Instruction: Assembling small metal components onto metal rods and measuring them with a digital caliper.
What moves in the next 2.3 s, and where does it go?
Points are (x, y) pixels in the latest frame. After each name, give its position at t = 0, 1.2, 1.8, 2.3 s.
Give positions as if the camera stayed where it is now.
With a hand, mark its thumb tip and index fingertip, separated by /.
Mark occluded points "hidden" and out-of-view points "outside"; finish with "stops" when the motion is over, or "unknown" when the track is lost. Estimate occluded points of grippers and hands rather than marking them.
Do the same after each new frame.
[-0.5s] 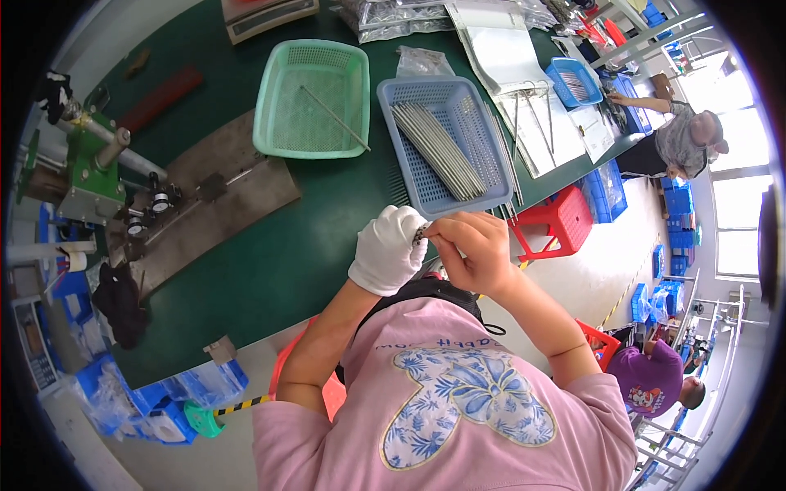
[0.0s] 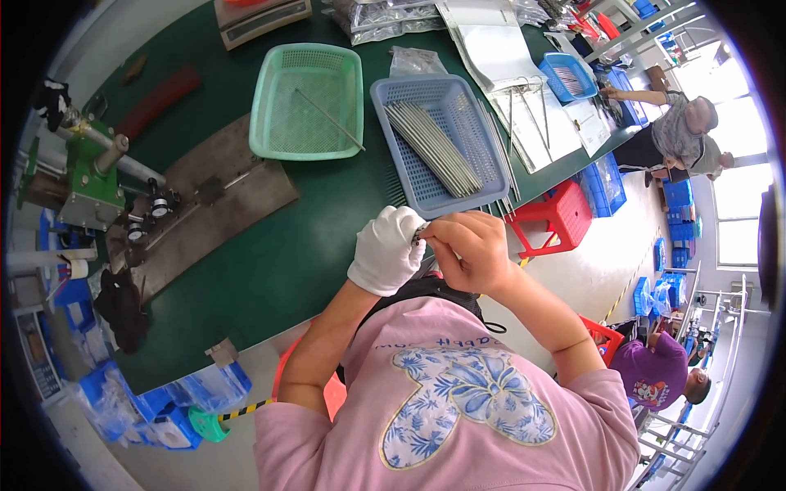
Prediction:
bundle of thin metal rods: (419, 238) (341, 225) (381, 232) (410, 226)
left hand: (422, 236)/(420, 225) (265, 209)/(278, 217) (363, 218)/(371, 220) (416, 211)/(417, 215)
right hand: (437, 240)/(434, 234) (406, 286)/(404, 283) (377, 252)/(376, 249) (437, 233)/(436, 228)

